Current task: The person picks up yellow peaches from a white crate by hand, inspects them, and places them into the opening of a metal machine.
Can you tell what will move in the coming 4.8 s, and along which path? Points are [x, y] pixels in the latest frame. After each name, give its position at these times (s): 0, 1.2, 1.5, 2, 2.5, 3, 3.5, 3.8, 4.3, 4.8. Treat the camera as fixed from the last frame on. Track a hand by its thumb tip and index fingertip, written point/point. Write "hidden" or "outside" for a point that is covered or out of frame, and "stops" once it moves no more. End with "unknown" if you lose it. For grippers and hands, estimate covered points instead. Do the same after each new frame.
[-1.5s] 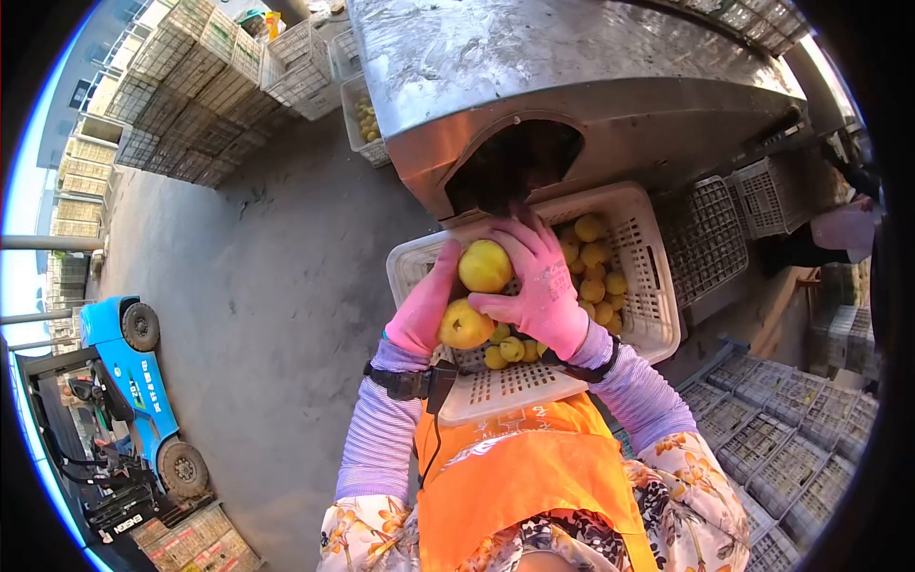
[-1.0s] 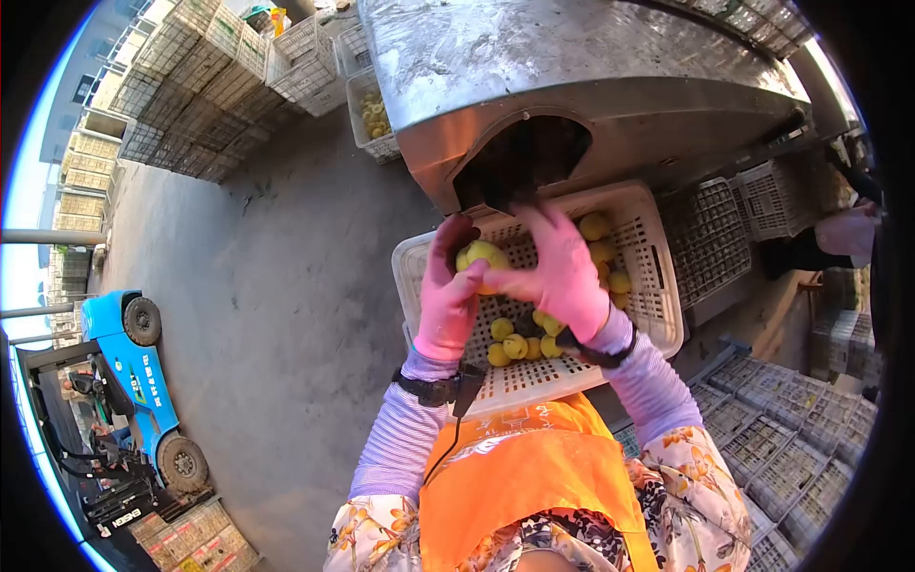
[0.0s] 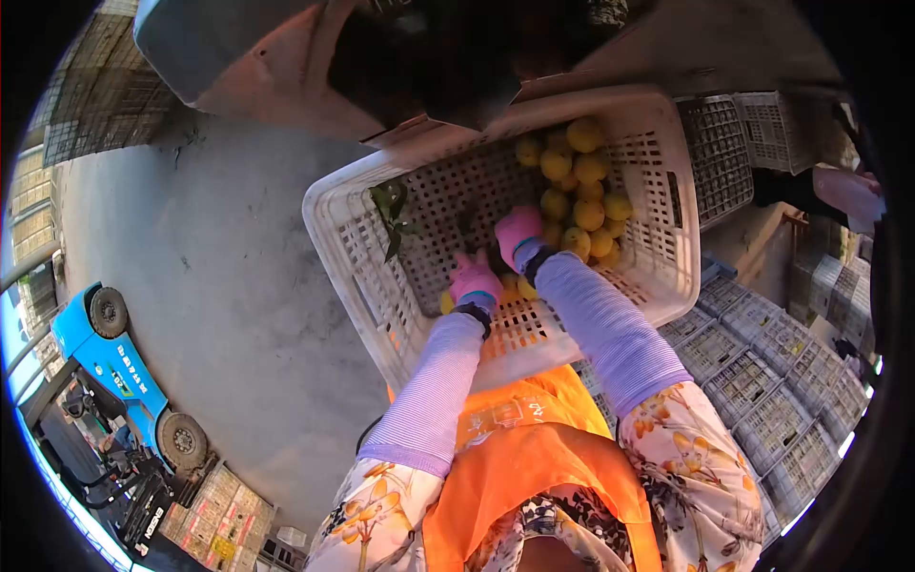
yellow peach: hidden [484, 197] [440, 29] hidden hidden hidden hidden hidden hidden hidden
yellow peach: hidden [443, 363] [417, 268] [467, 220] [449, 17] hidden hidden hidden hidden hidden
yellow peach: hidden hidden hidden hidden hidden hidden [576, 288] [551, 243] hidden hidden
yellow peach: hidden hidden hidden hidden [421, 202] [447, 164] hidden hidden hidden hidden
yellow peach: hidden [457, 329] [457, 329] [457, 329] [457, 329] [460, 220] [604, 487] outside outside [330, 389]
left hand: [497, 283]/[481, 251] [333, 233]/[427, 164] [309, 198]/[407, 169] [391, 198]/[455, 162] [462, 284]/[436, 264] [443, 187]/[431, 200] [502, 286]/[530, 253] [413, 262]/[478, 230] [473, 255]/[383, 167] [348, 183]/[385, 155]
right hand: [506, 253]/[506, 230] [449, 263]/[502, 129] [419, 76]/outside [466, 293]/[492, 161] [421, 59]/outside [529, 241]/[524, 217] [571, 328]/[583, 231] [531, 288]/[580, 183] [448, 274]/[494, 108] [417, 76]/outside

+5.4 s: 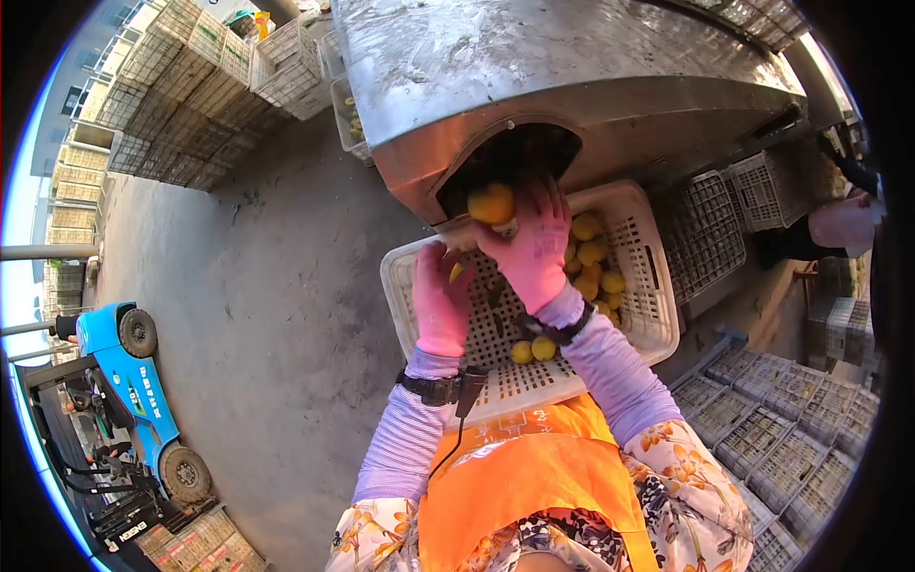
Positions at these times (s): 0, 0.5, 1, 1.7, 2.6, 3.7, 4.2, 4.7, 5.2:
yellow peach: hidden hidden [549, 300] [515, 228] hidden hidden hidden hidden hidden
yellow peach: hidden hidden [501, 321] [466, 273] [486, 144] hidden hidden hidden hidden
yellow peach: hidden hidden [492, 349] [470, 321] [466, 274] hidden hidden hidden hidden
yellow peach: hidden hidden hidden hidden hidden [505, 249] [514, 305] [491, 195] hidden
yellow peach: [543, 347] [543, 347] [543, 347] [543, 347] [543, 347] [503, 331] [490, 343] [445, 283] [488, 241]
left hand: [439, 256]/[448, 244] [483, 280]/[472, 267] [501, 323]/[504, 316] [473, 294]/[456, 253] [441, 261]/[462, 241] [504, 315]/[509, 315] [481, 288]/[501, 279] [447, 259]/[462, 241] [432, 236]/[475, 225]
right hand: [475, 225]/[512, 178] [553, 316]/[544, 306] [551, 313]/[551, 292] [498, 250]/[532, 197] [462, 176]/[500, 128] [497, 261]/[513, 245] [513, 337]/[524, 269] [477, 210]/[511, 160] [475, 264]/[496, 198]

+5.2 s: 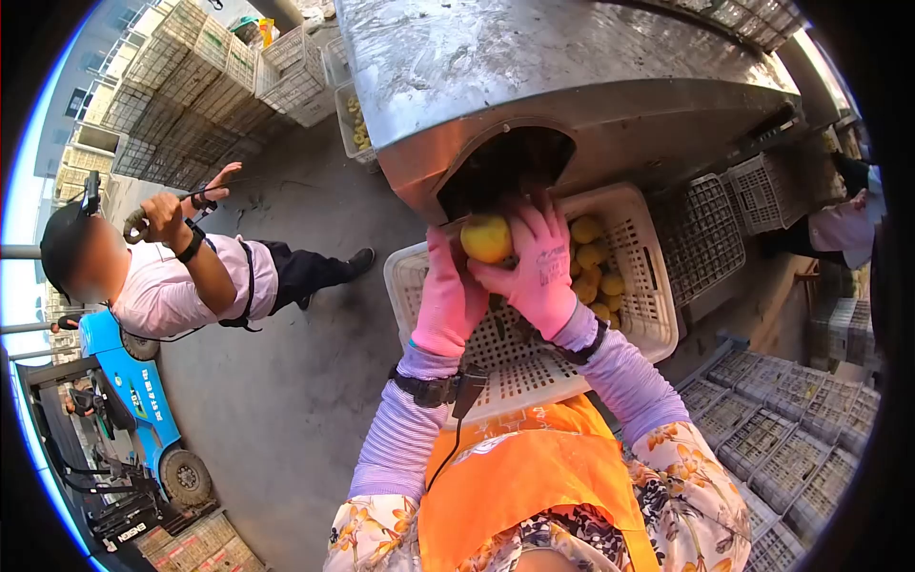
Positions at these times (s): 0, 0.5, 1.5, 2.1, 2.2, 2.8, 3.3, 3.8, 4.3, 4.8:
yellow-green peach: hidden hidden [501, 271] [460, 265] [475, 271] [496, 258] [483, 156] hidden hidden hidden
yellow peach: hidden hidden [506, 322] [460, 313] [463, 317] [475, 301] [471, 267] [494, 217] hidden hidden
left hand: [433, 235]/[475, 225] [536, 265]/[528, 255] [490, 280]/[490, 250] [435, 264]/[456, 242] [443, 264]/[464, 236] [466, 250]/[482, 228] [463, 267]/[468, 243] [453, 244]/[471, 224] [570, 283]/[548, 266] [581, 269]/[566, 260]
right hand: [474, 262]/[494, 198] [588, 231]/[593, 218] [533, 329]/[556, 248] [471, 217]/[510, 157] [480, 297]/[496, 225] [481, 286]/[508, 223] [459, 178]/[500, 135] [480, 235]/[505, 186] [604, 245]/[610, 238] [569, 253]/[585, 246]

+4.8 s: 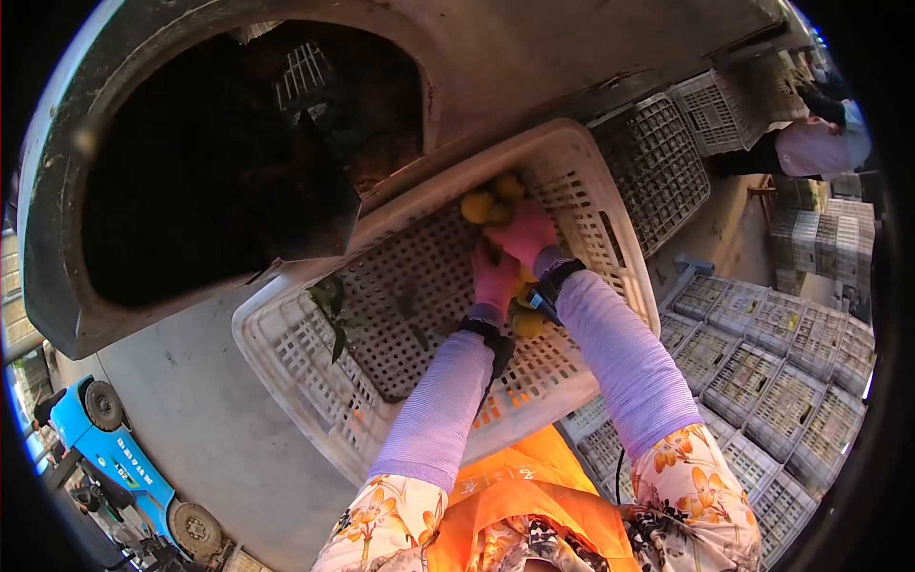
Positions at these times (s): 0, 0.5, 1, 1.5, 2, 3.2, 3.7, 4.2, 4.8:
yellow peach: [497, 212] [539, 294] [414, 468] [218, 148] hidden hidden hidden hidden hidden
yellow peach: hidden hidden [389, 489] [296, 390] [262, 244] hidden hidden hidden hidden
yellow peach: hidden hidden hidden hidden hidden [333, 420] [263, 433] [199, 152] hidden
yellow peach: hidden hidden hidden hidden hidden [362, 472] [325, 487] [289, 382] [271, 412]
left hand: [509, 244]/[488, 231] [494, 247]/[513, 242] [343, 398]/[422, 369] [248, 378]/[294, 344] [323, 338]/[341, 319] [318, 414]/[354, 354] [215, 422]/[302, 335] [236, 359]/[286, 313] [263, 440]/[237, 358]
right hand: [487, 230]/[509, 213] [554, 322]/[521, 241] [427, 465]/[427, 363] [251, 295]/[284, 144] [256, 273]/[278, 184] [349, 389]/[384, 297] [280, 442]/[307, 314] [264, 348]/[288, 188] [302, 422]/[289, 337]

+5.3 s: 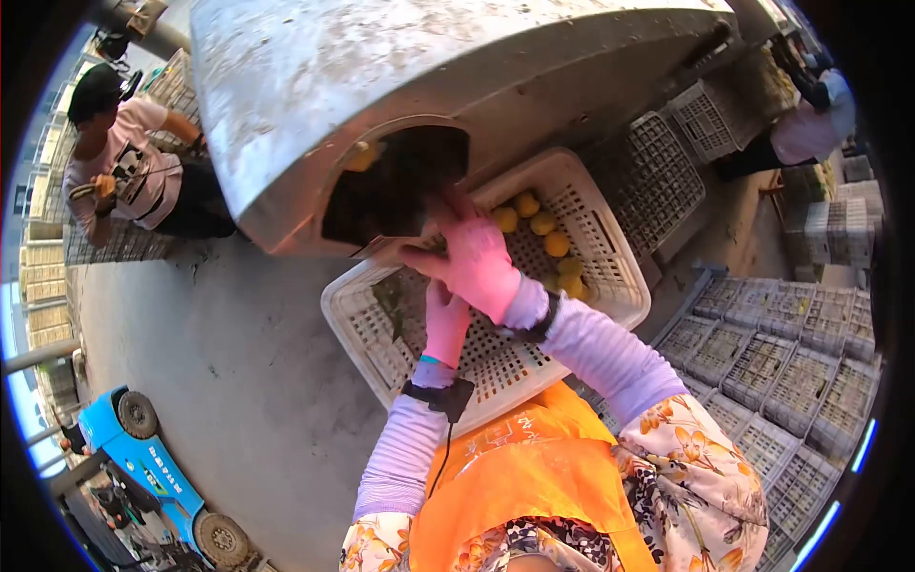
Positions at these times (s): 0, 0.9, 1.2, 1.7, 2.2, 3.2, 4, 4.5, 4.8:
yellow peach: hidden hidden [535, 266] [431, 306] [421, 280] hidden hidden hidden hidden
yellow peach: hidden hidden [488, 258] [381, 307] [360, 304] [374, 177] hidden hidden hidden
yellow peach: hidden hidden [487, 296] [412, 361] [394, 349] [375, 324] [362, 155] hidden hidden
left hand: [469, 280]/[457, 256] [527, 221]/[534, 203] [495, 266]/[482, 242] [395, 326]/[360, 286] [384, 324]/[328, 284] [330, 310]/[323, 276] [466, 285]/[438, 258] [545, 296]/[532, 276] [568, 312]/[551, 300]
right hand: [413, 243]/[434, 187] [543, 243]/[546, 230] [540, 293]/[536, 236] [433, 338]/[447, 267] [409, 306]/[424, 238] [357, 211]/[387, 149] [428, 210]/[436, 150] [572, 293]/[570, 273] [553, 297]/[551, 246]

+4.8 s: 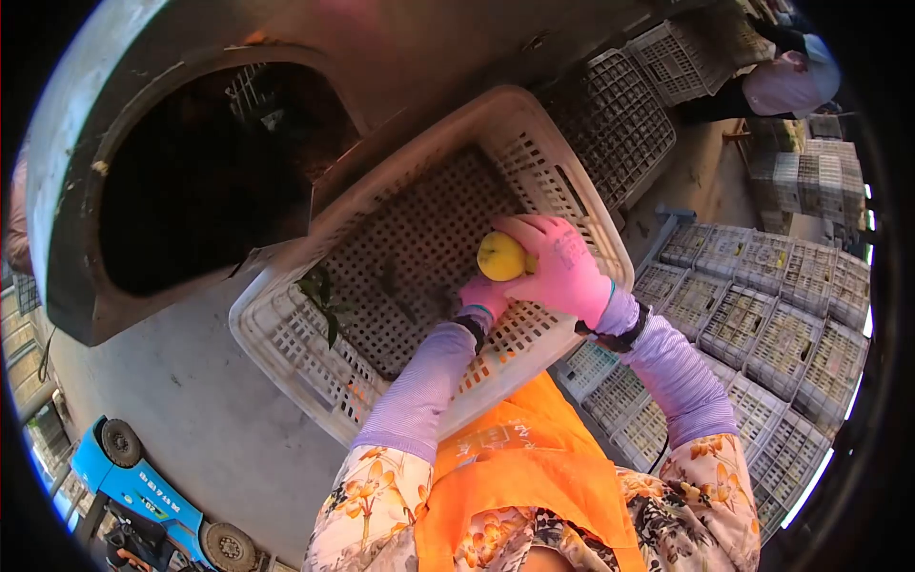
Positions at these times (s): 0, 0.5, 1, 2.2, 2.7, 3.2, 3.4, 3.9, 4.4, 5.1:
yellow peach: [500, 256] [291, 309] [136, 188] hidden hidden hidden hidden hidden hidden hidden
yellow peach: hidden hidden hidden [296, 296] [287, 390] hidden hidden hidden hidden hidden
yellow peach: hidden hidden [318, 437] [327, 359] [351, 427] [277, 347] [265, 388] [247, 237] hidden hidden
left hand: [527, 288]/[505, 271] [491, 284]/[479, 258] [266, 414]/[275, 341] [256, 316]/[315, 293] [270, 355]/[325, 312] [230, 349]/[259, 307] [216, 402]/[217, 322] [235, 416]/[209, 362] [476, 288]/[450, 244] [463, 244]/[453, 215]
right hand: [506, 290]/[499, 221] [308, 322]/[304, 219] [187, 336]/[194, 168] [232, 300]/[231, 185] [298, 419]/[261, 330] [185, 193]/[225, 114] [284, 407]/[254, 277] [247, 291]/[257, 185] [392, 234]/[385, 198] [537, 265]/[533, 254]

